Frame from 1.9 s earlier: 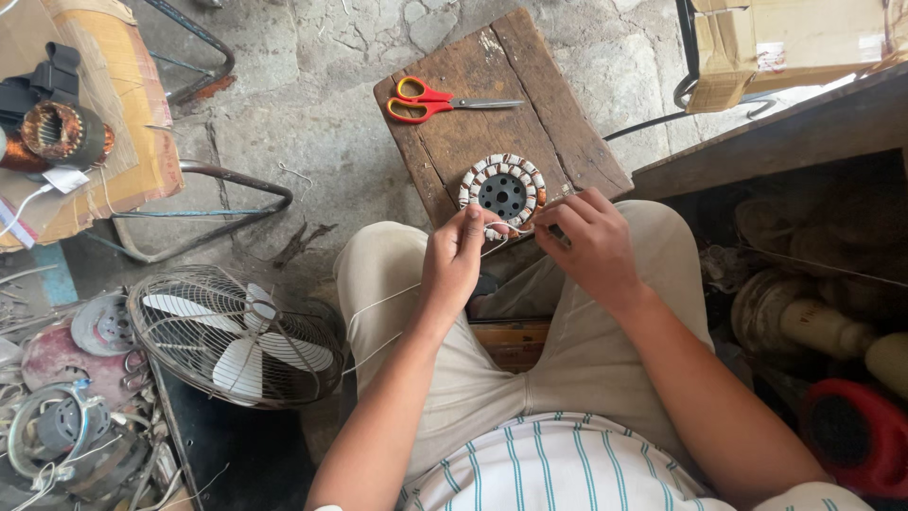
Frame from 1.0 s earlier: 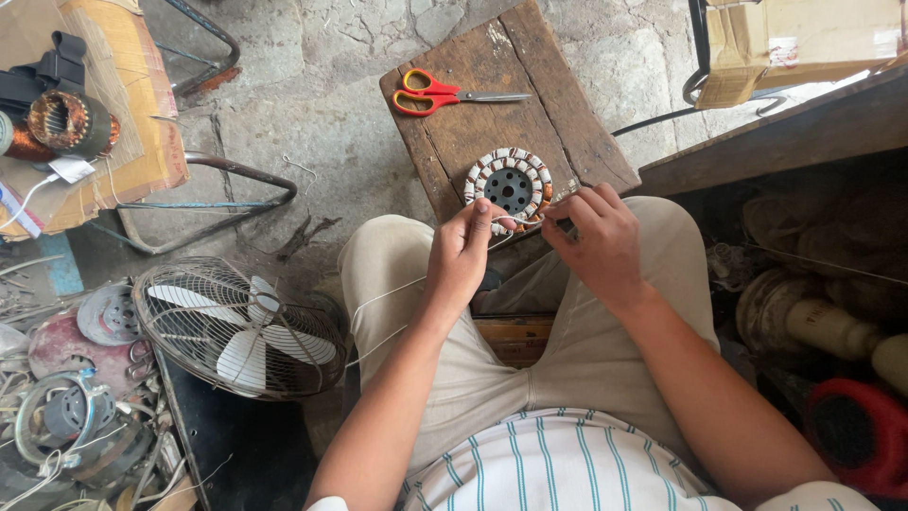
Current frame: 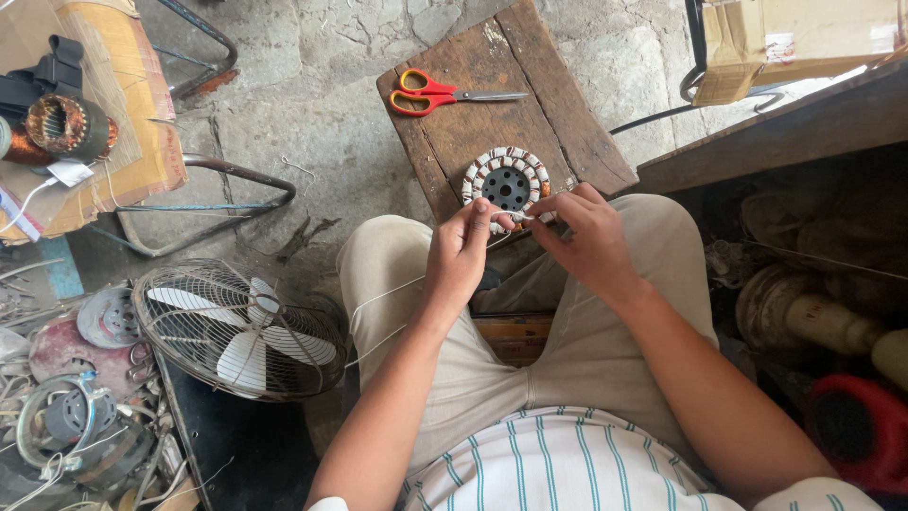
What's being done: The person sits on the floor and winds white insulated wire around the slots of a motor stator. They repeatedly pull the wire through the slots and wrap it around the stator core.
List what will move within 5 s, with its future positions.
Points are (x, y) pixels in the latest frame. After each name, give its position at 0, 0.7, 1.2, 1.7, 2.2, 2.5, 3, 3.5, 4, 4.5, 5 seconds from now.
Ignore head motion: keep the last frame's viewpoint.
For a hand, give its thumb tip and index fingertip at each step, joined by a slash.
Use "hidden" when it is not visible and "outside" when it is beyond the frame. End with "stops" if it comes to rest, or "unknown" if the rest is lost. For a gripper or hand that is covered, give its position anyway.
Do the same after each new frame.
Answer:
white insulated wire: (499, 234) (504, 225) (509, 228) (509, 242) (509, 249) (509, 248) (509, 252) (511, 248) (505, 264) (511, 262) (518, 265)
left hand: (485, 202)/(509, 225) (486, 202)/(506, 225) (492, 204)/(508, 224) (507, 231)/(489, 225) (499, 247)/(491, 242) (499, 248)/(491, 242) (501, 249)/(494, 243) (510, 257)/(501, 243) (508, 242)/(500, 226) (521, 275)/(492, 235) (523, 269)/(493, 239)
right hand: (532, 226)/(533, 213) (526, 225)/(529, 211) (527, 227)/(527, 213) (525, 228)/(523, 219) (522, 228)/(518, 215) (527, 225)/(527, 202) (517, 239)/(529, 238) (520, 253)/(531, 253) (515, 384)/(523, 374) (524, 335)/(524, 327) (533, 243)/(512, 241)

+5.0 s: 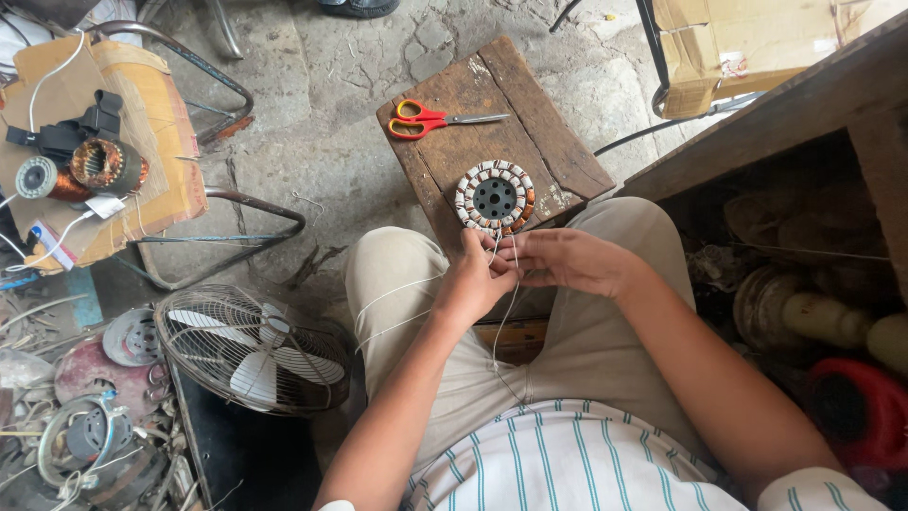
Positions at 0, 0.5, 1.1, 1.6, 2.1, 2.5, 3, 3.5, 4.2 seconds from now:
white insulated wire: (512, 267) (505, 273) (500, 255) (508, 264) (507, 261) (511, 287) (507, 300) (505, 287) (527, 291)
left hand: (517, 271)/(488, 245) (508, 256)/(505, 249) (531, 300)/(521, 297) (526, 272)/(513, 264) (508, 270)/(517, 259) (494, 268)/(513, 250) (512, 275)/(505, 263) (534, 290)/(506, 270) (521, 261)/(519, 258)
right hand: (524, 245)/(506, 246) (539, 336)/(553, 339) (512, 258)/(511, 271) (515, 239)/(518, 263) (520, 235)/(507, 244) (568, 438)/(566, 447) (556, 424)/(552, 432) (512, 248)/(516, 261) (643, 370)/(642, 382)

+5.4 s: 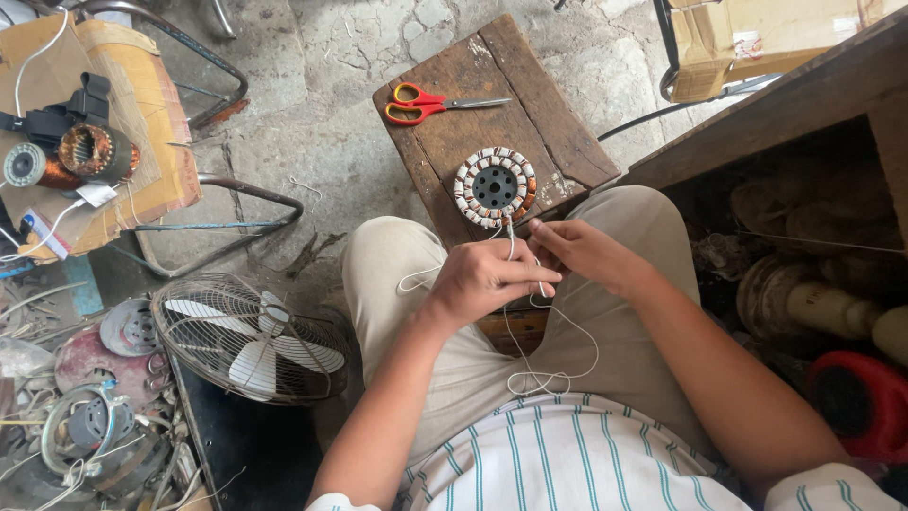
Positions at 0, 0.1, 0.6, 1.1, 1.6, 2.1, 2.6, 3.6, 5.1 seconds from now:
white insulated wire: (532, 295) (537, 295) (520, 300) (518, 307) (524, 308) (506, 304) (515, 338) (504, 297) (406, 296)
left hand: (546, 292)/(555, 278) (553, 297)/(562, 284) (493, 218)/(498, 216) (526, 263)/(504, 234) (532, 261)/(502, 211) (493, 215)/(498, 213) (494, 228)/(490, 219) (489, 241)/(487, 213) (258, 384)/(270, 386)
right hand: (530, 225)/(530, 259) (529, 235)/(519, 257) (543, 340)/(545, 345) (581, 409)/(570, 410) (523, 230)/(511, 234) (501, 335)/(515, 328) (516, 350)/(524, 340) (522, 390)/(549, 374) (602, 179)/(605, 222)

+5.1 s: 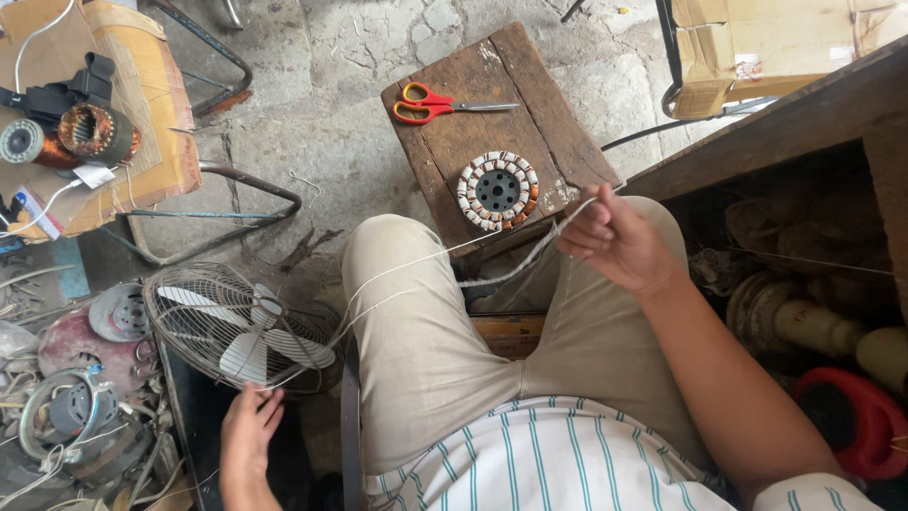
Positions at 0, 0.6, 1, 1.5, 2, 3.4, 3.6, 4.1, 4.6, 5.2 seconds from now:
white insulated wire: (404, 291) (466, 288) (431, 317) (426, 264) (426, 262) (428, 263) (428, 264) (430, 264) (429, 261) (437, 260)
left hand: (248, 376)/(260, 379) (458, 319)/(463, 322) (245, 399)/(220, 387) (514, 238)/(506, 250) (496, 213)/(505, 222) (505, 218)/(505, 221) (503, 218)/(503, 220) (495, 214)/(498, 218) (495, 214)/(498, 218) (509, 222)/(507, 222)
right hand: (607, 182)/(608, 224) (599, 202)/(571, 211) (568, 209)/(570, 237) (527, 232)/(528, 228) (528, 228)/(520, 216) (521, 224)/(517, 215) (525, 225)/(519, 211) (520, 226)/(513, 213) (521, 215)/(534, 217) (512, 251)/(524, 250)

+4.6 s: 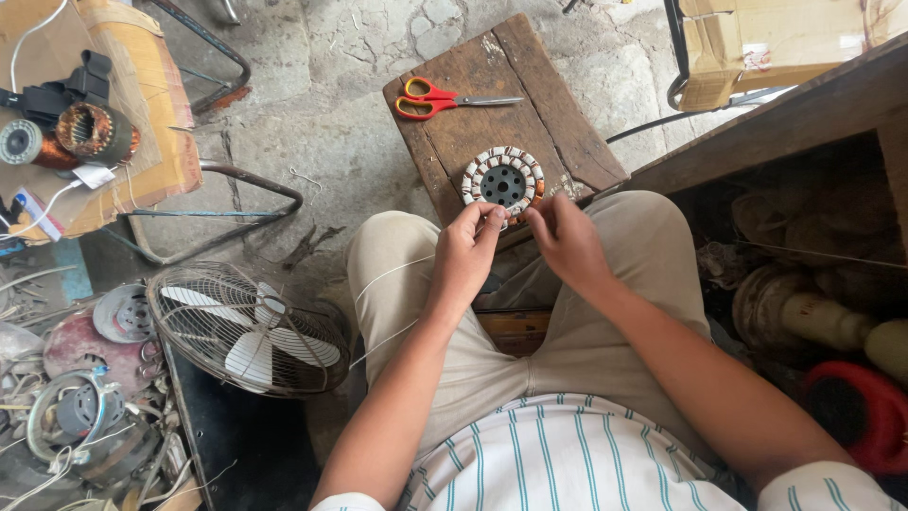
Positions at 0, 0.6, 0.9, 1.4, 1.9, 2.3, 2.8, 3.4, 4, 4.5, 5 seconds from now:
white insulated wire: (433, 258) (441, 257) (479, 246) (503, 259) (505, 249) (505, 249) (509, 252) (509, 266) (511, 260) (479, 269) (481, 255)
left hand: (500, 211)/(503, 215) (515, 218)/(513, 218) (512, 240)/(502, 235) (517, 267)/(497, 243) (527, 289)/(504, 274) (516, 256)/(498, 263) (518, 270)/(519, 280) (512, 251)/(498, 257) (521, 276)/(519, 283) (519, 251)/(509, 252) (519, 249)/(514, 251)
right hand: (526, 211)/(540, 213) (517, 247)/(529, 247) (516, 326)/(523, 318) (531, 387)/(530, 385) (512, 245)/(509, 257) (524, 280)/(522, 276) (522, 263)/(524, 261) (533, 331)/(530, 332) (513, 243)/(513, 248) (532, 298)/(533, 291) (508, 242)/(504, 242)

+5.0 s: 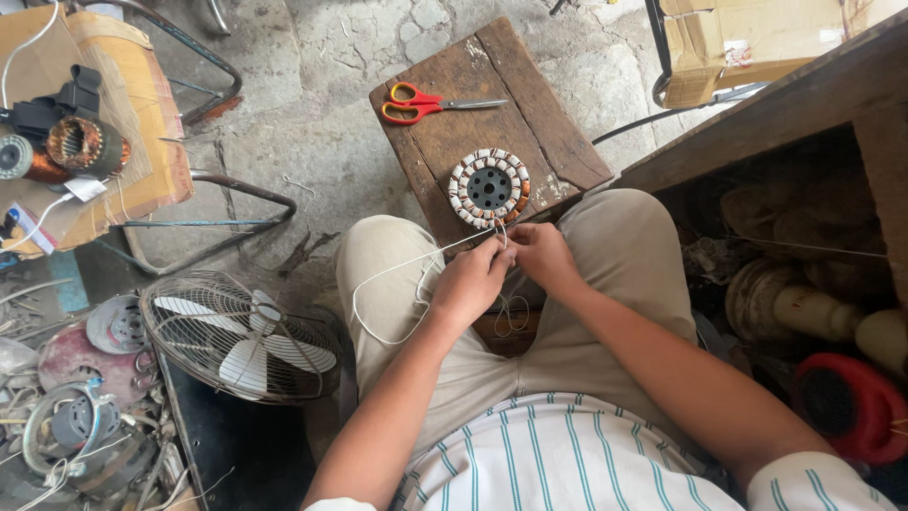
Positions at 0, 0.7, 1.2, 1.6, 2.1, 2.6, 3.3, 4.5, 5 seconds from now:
white insulated wire: (475, 258) (485, 252) (463, 245) (468, 247) (495, 263) (498, 270) (510, 265) (492, 244) (512, 259)
left hand: (511, 251)/(506, 253) (497, 231)/(495, 246) (514, 230)/(512, 242) (487, 221)/(530, 252) (473, 304)/(501, 325) (473, 270)/(509, 287) (509, 283)/(514, 290) (473, 129)/(488, 139) (500, 205)/(511, 210)
right hand: (502, 244)/(499, 245) (498, 235)/(506, 236) (520, 343)/(519, 335) (508, 241)/(527, 240) (495, 268)/(503, 265) (497, 247)/(512, 237) (504, 243)/(519, 246) (508, 260)/(514, 262) (508, 317)/(517, 294)

